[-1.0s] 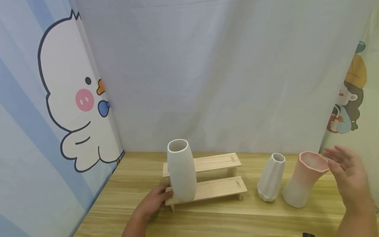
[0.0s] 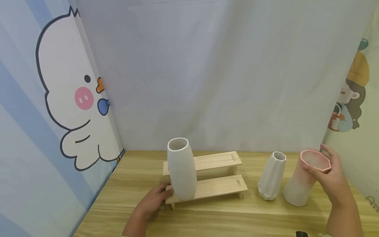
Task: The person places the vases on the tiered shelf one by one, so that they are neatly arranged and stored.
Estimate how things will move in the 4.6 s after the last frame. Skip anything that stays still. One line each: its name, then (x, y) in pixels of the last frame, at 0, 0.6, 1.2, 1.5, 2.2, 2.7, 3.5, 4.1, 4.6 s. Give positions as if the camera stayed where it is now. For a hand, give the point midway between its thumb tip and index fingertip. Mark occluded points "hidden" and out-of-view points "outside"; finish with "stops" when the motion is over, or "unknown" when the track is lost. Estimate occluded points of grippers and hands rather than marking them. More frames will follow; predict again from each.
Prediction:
pink and white flared vase: (304, 178) (304, 179) (304, 178) (304, 178) (304, 179) (304, 179) (310, 178) (314, 179) (316, 179)

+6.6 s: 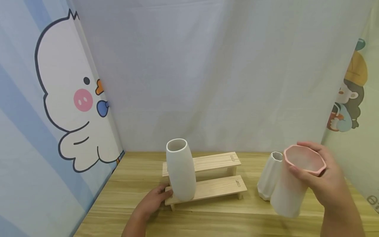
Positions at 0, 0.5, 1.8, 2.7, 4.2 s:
pink and white flared vase: (294, 182) (283, 183) (266, 181) (261, 178) (253, 174)
right hand: (287, 154) (276, 155) (259, 153) (254, 151) (247, 149)

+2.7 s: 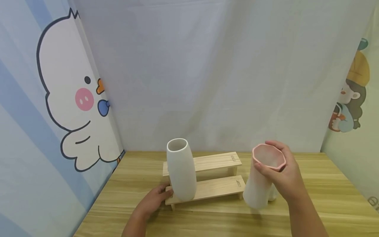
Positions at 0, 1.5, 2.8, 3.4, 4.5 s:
pink and white flared vase: (262, 178) (254, 174) (244, 169) (240, 167) (234, 164)
right hand: (255, 151) (248, 149) (239, 144) (234, 142) (227, 140)

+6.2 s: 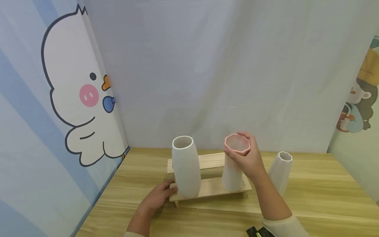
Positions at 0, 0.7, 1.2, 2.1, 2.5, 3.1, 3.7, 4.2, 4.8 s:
right hand: (228, 140) (228, 140) (228, 139) (250, 140) (280, 139) (288, 139) (277, 143) (272, 145) (265, 150)

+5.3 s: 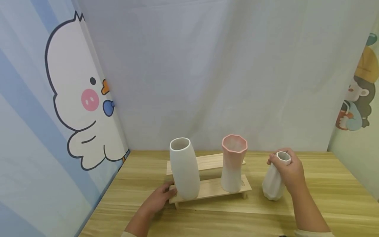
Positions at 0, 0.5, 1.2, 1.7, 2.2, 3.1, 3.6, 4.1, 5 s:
small white ribbed vase: (276, 176) (276, 177) (277, 177) (278, 176) (278, 174) (276, 174) (274, 174) (274, 171) (271, 164)
right hand: (264, 154) (265, 154) (266, 153) (268, 152) (269, 151) (268, 151) (266, 151) (267, 147) (263, 140)

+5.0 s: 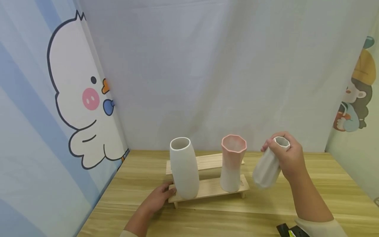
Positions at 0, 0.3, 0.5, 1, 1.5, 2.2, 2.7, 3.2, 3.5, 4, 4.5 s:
small white ribbed vase: (269, 164) (269, 160) (267, 158) (265, 151) (262, 145) (257, 136) (252, 131) (245, 127) (242, 126) (237, 125) (234, 127)
right hand: (262, 140) (261, 137) (260, 134) (257, 127) (254, 121) (247, 112) (242, 108) (235, 106) (233, 105) (226, 106) (223, 107)

